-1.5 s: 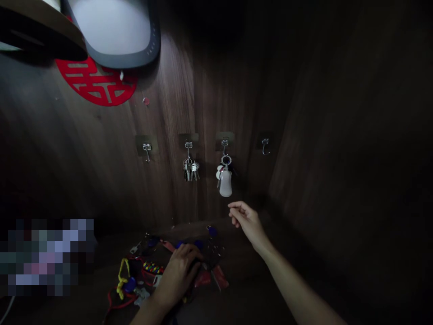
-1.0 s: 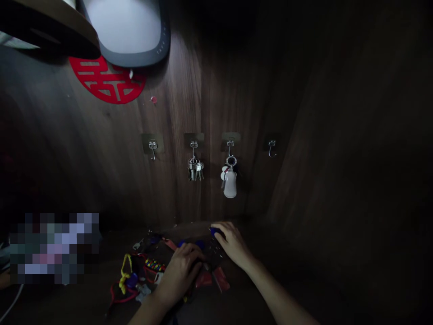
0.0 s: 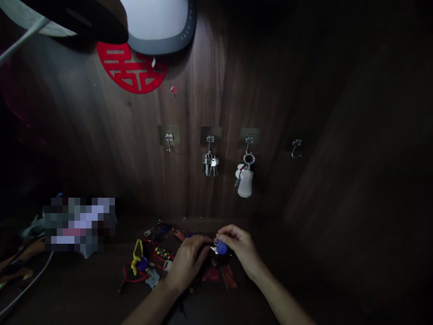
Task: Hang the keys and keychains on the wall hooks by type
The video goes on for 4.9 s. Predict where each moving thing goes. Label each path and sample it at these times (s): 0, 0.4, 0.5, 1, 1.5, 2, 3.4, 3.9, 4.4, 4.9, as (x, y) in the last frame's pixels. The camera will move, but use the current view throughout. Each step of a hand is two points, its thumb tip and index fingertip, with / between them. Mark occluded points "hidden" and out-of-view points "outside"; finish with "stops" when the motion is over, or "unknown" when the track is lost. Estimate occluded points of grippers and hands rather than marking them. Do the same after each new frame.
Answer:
blue key fob on a small ring: (221, 246) (218, 252) (219, 255) (209, 242) (236, 233) (305, 178) (292, 167) stops
left hand: (209, 248)/(215, 247) (212, 249)/(215, 249) (212, 247)/(213, 249) (209, 242)/(208, 249) (208, 242)/(207, 248) (207, 245)/(206, 250) (194, 240)/(201, 240) (184, 238)/(191, 236) (177, 234)/(185, 230) (163, 230)/(170, 224)
right hand: (218, 234)/(219, 235) (215, 240)/(216, 240) (215, 240)/(214, 241) (212, 244)/(212, 247) (238, 221)/(238, 227) (306, 165)/(306, 171) (254, 214)/(253, 212) (217, 239)/(209, 239) (212, 246)/(203, 242) (230, 229)/(222, 226)

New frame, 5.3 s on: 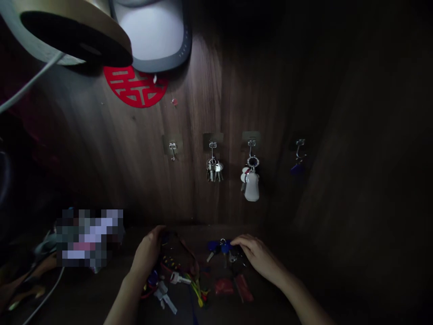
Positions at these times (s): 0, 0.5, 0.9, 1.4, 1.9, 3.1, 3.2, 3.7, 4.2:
blue fob keychain with metal clip: hidden hidden hidden (173, 237) (209, 252) (221, 245) (220, 245) (254, 227) (309, 193)
left hand: (158, 237)/(167, 229) (158, 238)/(162, 230) (161, 240)/(164, 234) (175, 222)/(172, 226) (206, 237)/(199, 245) (221, 247)/(224, 263) (221, 248)/(225, 264) (216, 244)/(220, 248) (210, 252)/(214, 257)
right hand: (240, 243)/(229, 246) (246, 243)/(233, 243) (246, 243)/(235, 245) (246, 239)/(236, 241) (228, 255)/(216, 247) (228, 243)/(221, 248) (226, 247)/(220, 248) (257, 222)/(253, 225) (308, 177)/(308, 181)

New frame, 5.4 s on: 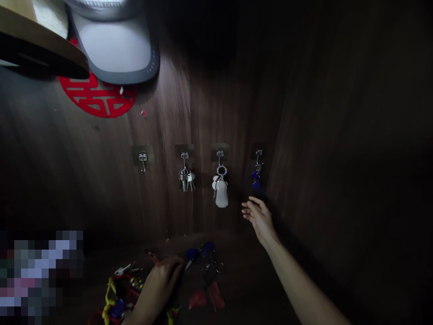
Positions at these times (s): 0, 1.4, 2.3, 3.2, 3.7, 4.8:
keys on beaded multicolored cord: (137, 280) (137, 280) (147, 275) (144, 260) (154, 276) (153, 260)
keys with yellow and red cords: (114, 304) (114, 304) (116, 319) (113, 311) stops
left hand: (180, 264)/(186, 271) (115, 272)/(116, 277) (133, 260)/(129, 266) (183, 276)/(188, 270) (144, 264)/(158, 253) (141, 255)/(142, 249)
right hand: (247, 202)/(250, 199) (204, 252)/(202, 257) (206, 252)/(203, 258) (228, 240)/(221, 242) (224, 242)/(219, 245) (211, 260)/(206, 265)

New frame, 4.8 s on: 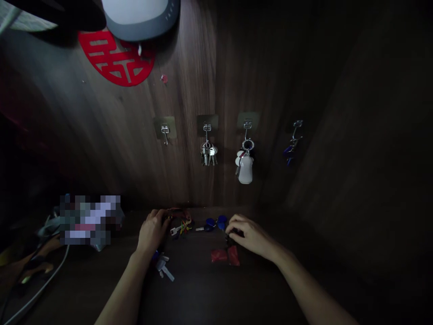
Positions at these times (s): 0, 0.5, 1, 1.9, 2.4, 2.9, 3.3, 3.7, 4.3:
keychain with red tag: (220, 254) (223, 252) (232, 241) (216, 233) (232, 229) (271, 201) (297, 168) (296, 162) (286, 168)
left hand: (168, 218)/(168, 214) (214, 249)/(219, 249) (216, 242)/(222, 240) (214, 226)/(212, 236) (216, 231)/(216, 237) (213, 234)/(212, 240) stops
right hand: (232, 231)/(227, 234) (247, 243)/(244, 243) (237, 225)/(239, 228) (216, 225)/(218, 231) (229, 217)/(230, 223) (277, 188)/(274, 190) (306, 150)/(305, 154) (306, 131)/(304, 135) (301, 157)/(295, 155)

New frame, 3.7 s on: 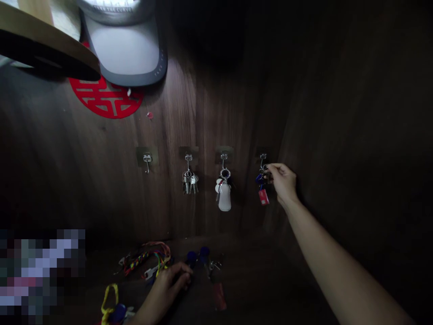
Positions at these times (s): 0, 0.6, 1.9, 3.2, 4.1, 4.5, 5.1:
keychain with red tag: (218, 290) (218, 290) (218, 290) (208, 293) (212, 281) (233, 263) (265, 202)
left hand: (191, 273)/(191, 280) (192, 273)/(192, 281) (191, 275)/(193, 279) (197, 271)/(198, 279) (199, 278)/(200, 290) (198, 281)/(199, 292) (199, 281)/(198, 292)
right hand: (268, 164)/(268, 167) (267, 185)/(264, 183) (222, 260)/(214, 257) (201, 268)/(200, 260) (213, 251)/(211, 254) (235, 233)/(235, 235) (268, 176)/(269, 180)

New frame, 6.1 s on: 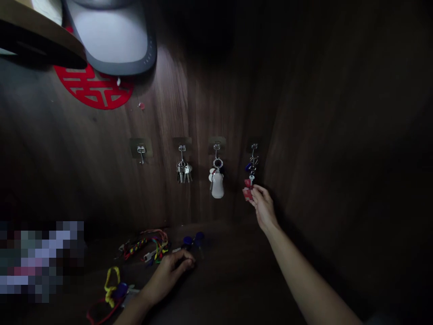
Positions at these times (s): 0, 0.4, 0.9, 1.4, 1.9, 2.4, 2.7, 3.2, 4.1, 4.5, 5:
keys with two blue fobs: (194, 241) (194, 241) (194, 241) (189, 243) (192, 248) (195, 249) (192, 248) (192, 250) (201, 246) (223, 223) (257, 174)
left hand: (194, 260)/(193, 269) (194, 261)/(194, 269) (193, 260)/(193, 269) (182, 251)/(187, 249) (183, 256)/(190, 250) (193, 258)/(195, 244) (190, 254)/(194, 240) (188, 252)/(191, 238) (182, 243)/(187, 256) (185, 248)/(188, 258) (187, 251)/(189, 262)
right hand: (252, 188)/(253, 186) (242, 207)/(242, 204) (215, 228)/(212, 226) (200, 250)/(188, 238) (198, 248)/(194, 250) (195, 240)/(196, 238) (194, 240)/(195, 240) (195, 240)/(193, 241) (207, 232)/(204, 236) (227, 210)/(227, 211) (259, 163)/(259, 164)

